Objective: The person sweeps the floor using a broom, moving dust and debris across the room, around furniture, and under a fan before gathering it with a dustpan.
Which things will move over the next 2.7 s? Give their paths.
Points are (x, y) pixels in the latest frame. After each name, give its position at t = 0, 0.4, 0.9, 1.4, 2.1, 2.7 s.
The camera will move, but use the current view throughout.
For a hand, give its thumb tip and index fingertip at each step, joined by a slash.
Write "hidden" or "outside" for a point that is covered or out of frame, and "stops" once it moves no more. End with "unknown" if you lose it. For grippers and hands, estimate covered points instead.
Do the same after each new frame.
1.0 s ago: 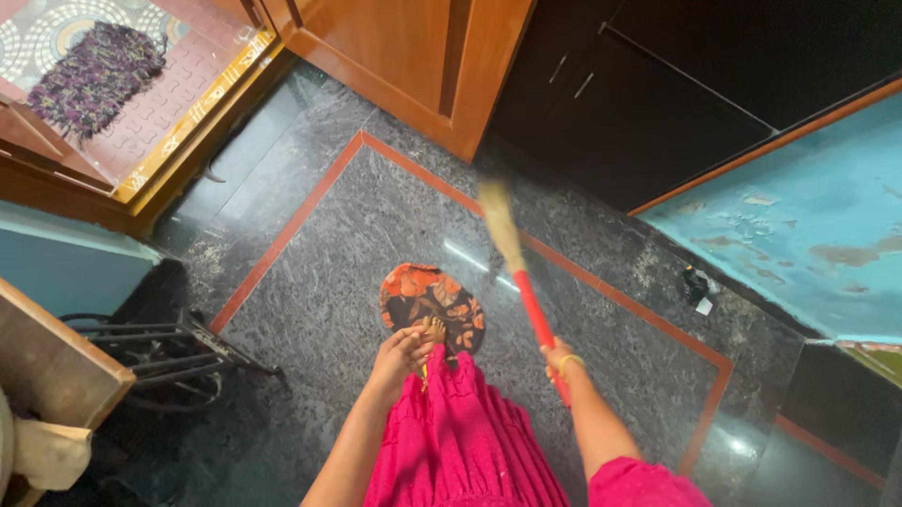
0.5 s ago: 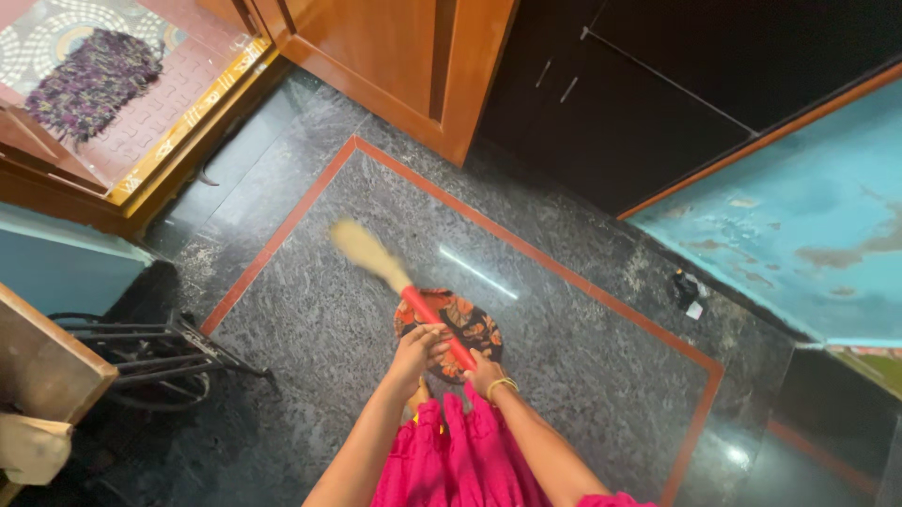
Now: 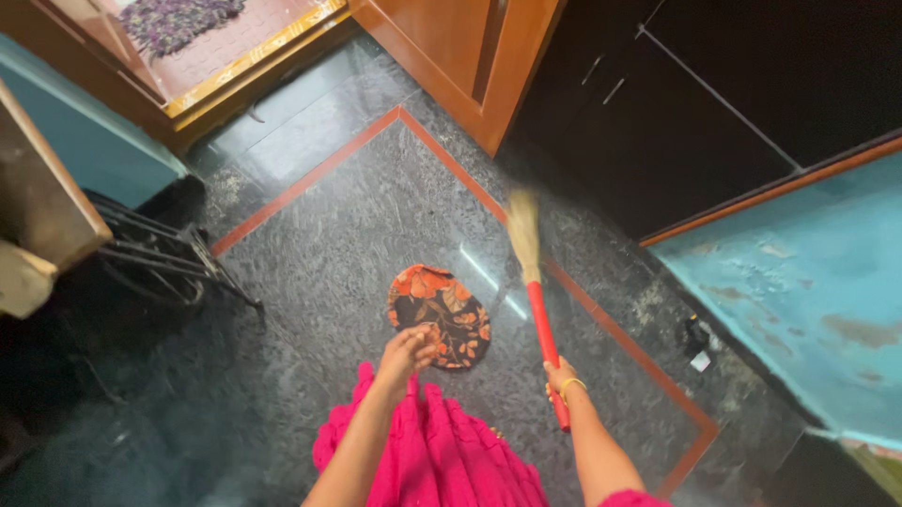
straw broom with red handle: (537, 300) (561, 312) (451, 306) (450, 278) (528, 309) (595, 300)
black and orange floral oval mat: (438, 315) (438, 315) (438, 315) (438, 315) (474, 331) (535, 297)
left hand: (422, 337)/(430, 331) (481, 369)/(488, 364) (450, 360)/(455, 356) (416, 315)/(411, 312) (438, 319)/(436, 325) (535, 248)/(533, 247)
right hand: (539, 354)/(541, 354) (570, 436)/(569, 427) (475, 355)/(483, 331) (468, 335)/(478, 312) (512, 353)/(511, 358) (618, 361)/(629, 356)

